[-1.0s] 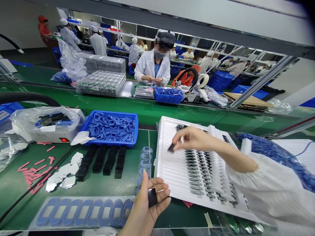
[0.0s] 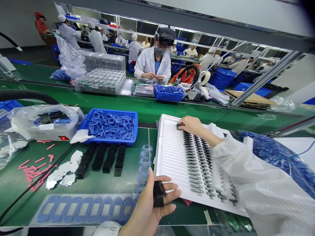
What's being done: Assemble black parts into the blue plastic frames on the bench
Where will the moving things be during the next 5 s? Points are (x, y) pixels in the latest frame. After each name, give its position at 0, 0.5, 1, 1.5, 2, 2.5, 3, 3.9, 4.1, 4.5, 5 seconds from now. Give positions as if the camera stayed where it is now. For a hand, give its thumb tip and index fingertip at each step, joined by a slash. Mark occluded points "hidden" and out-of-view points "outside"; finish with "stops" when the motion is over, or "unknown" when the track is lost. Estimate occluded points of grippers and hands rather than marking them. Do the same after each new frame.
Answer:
stack of small black parts: (158, 194) (156, 186) (155, 186) (153, 183) (147, 208) (133, 231) (126, 218) (113, 223) (112, 219) (116, 206) (117, 188)
left hand: (154, 167)/(167, 178) (152, 164)/(163, 167) (150, 166)/(159, 170) (147, 165)/(157, 165) (146, 189)/(154, 189) (118, 208)/(141, 199) (104, 198)/(132, 187) (104, 230)/(128, 203) (109, 218)/(127, 200) (116, 187)/(123, 188) (102, 209)/(108, 192)
right hand: (180, 127)/(180, 127) (169, 181)/(166, 176) (179, 124)/(178, 123) (170, 143)/(170, 141) (153, 213)/(143, 187) outside/(120, 227) (124, 234)/(113, 205) (113, 229)/(109, 217) (111, 227)/(104, 209) (120, 208)/(108, 205) (117, 195)/(115, 182)

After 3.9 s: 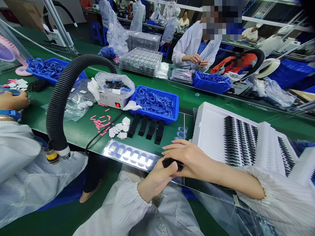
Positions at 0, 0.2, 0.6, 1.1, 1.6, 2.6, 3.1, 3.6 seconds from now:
stack of small black parts: (172, 164) (171, 162) (172, 156) (159, 149) (158, 143) hidden hidden hidden
white ridged foam strip: (264, 147) (264, 147) (264, 147) (264, 147) (264, 147) (264, 147) (269, 149) (273, 152)
white ridged foam strip: (304, 164) (304, 164) (304, 164) (304, 164) (304, 164) outside (283, 132) (286, 140)
left hand: (177, 161)/(184, 156) (176, 157)/(180, 154) (167, 145)/(178, 145) (153, 157)/(156, 148) (152, 148)/(154, 142) (267, 173)/(267, 157) (275, 157)/(264, 152) (284, 163)/(276, 157)
right hand: (169, 169)/(163, 161) (167, 167)/(161, 155) (174, 158)/(169, 151) (159, 153)/(157, 145) (159, 148)/(161, 143) (296, 163)/(309, 159) (294, 170)/(296, 160) (295, 163)/(286, 156)

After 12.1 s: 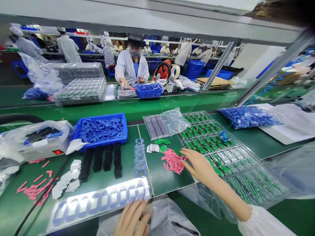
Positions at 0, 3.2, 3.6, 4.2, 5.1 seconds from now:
small flat black part: hidden hidden hidden (116, 180) (132, 222)

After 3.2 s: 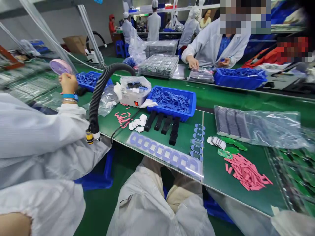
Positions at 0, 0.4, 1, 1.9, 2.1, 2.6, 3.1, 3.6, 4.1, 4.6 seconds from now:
small flat black part: hidden hidden (170, 140) (199, 170) (203, 172) (201, 177) (200, 179) (190, 172) (195, 177) (200, 183)

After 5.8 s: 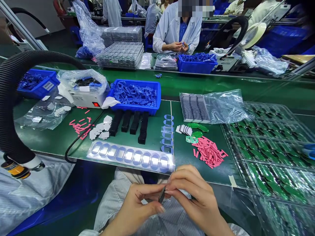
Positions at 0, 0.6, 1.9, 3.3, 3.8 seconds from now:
small flat black part: (162, 195) (164, 198) (158, 181) hidden hidden
left hand: (168, 207)/(171, 185) (171, 213)/(173, 186) (162, 189)/(161, 173) (132, 126)/(134, 118) (118, 103)/(114, 102)
right hand: (171, 185)/(168, 190) (174, 187)/(170, 191) (190, 175)/(188, 170) unknown

